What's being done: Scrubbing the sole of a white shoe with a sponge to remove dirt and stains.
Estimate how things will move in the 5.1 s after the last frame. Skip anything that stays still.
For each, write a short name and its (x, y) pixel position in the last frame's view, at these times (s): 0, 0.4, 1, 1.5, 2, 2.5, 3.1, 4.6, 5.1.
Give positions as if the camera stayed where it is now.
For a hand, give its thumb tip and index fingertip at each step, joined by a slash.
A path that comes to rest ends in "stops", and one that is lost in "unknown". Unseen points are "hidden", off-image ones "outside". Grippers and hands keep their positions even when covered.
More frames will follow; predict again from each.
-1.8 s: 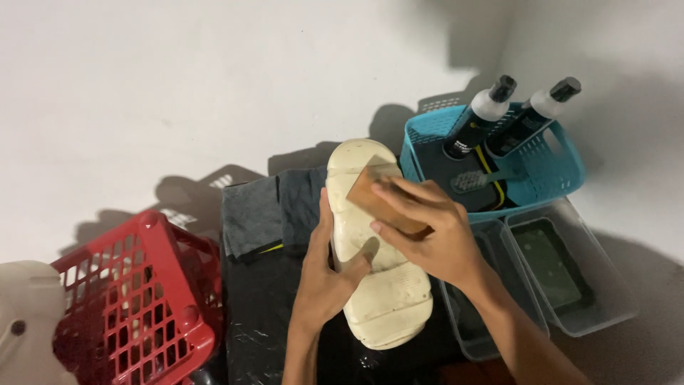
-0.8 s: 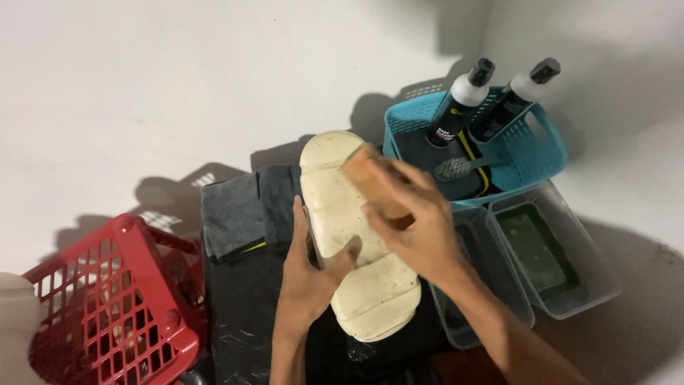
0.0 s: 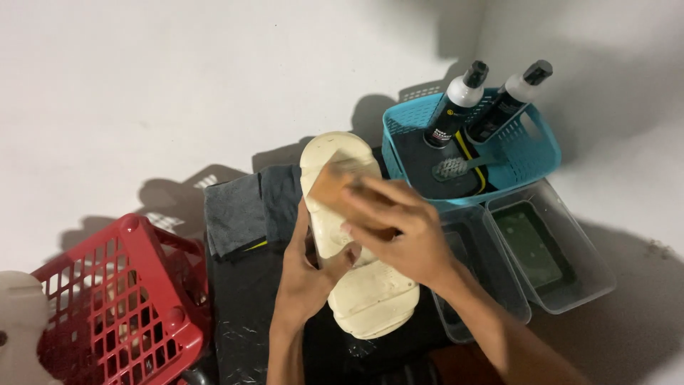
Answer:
orange-brown scrubbing sponge block: (348, 202) (346, 207) (369, 181) (378, 171) (379, 180) (381, 182) (377, 173) (368, 198) (378, 177)
right hand: (350, 221)/(351, 188) (345, 231)/(341, 196) (362, 205)/(368, 168) (369, 198)/(375, 159) (373, 194)/(374, 162) (374, 195)/(372, 155) (376, 193)/(374, 156) (365, 214)/(359, 181) (368, 200)/(366, 166)

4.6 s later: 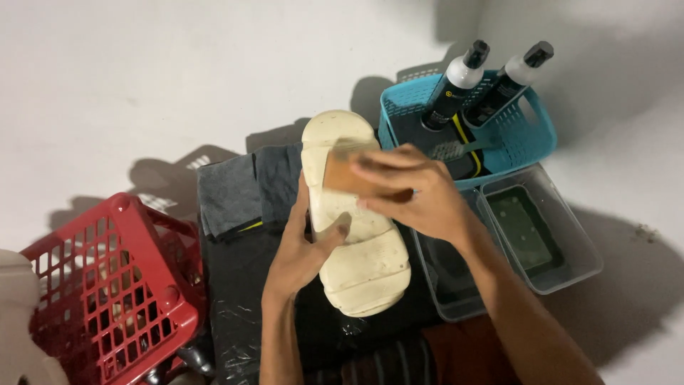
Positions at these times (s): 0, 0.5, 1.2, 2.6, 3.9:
orange-brown scrubbing sponge block: (366, 178) (375, 157) (377, 164) (395, 217) (390, 216)
right hand: (362, 194)/(357, 160) (365, 180)/(364, 144) (370, 187)/(373, 149) (402, 236)/(378, 202) (399, 236)/(371, 206)

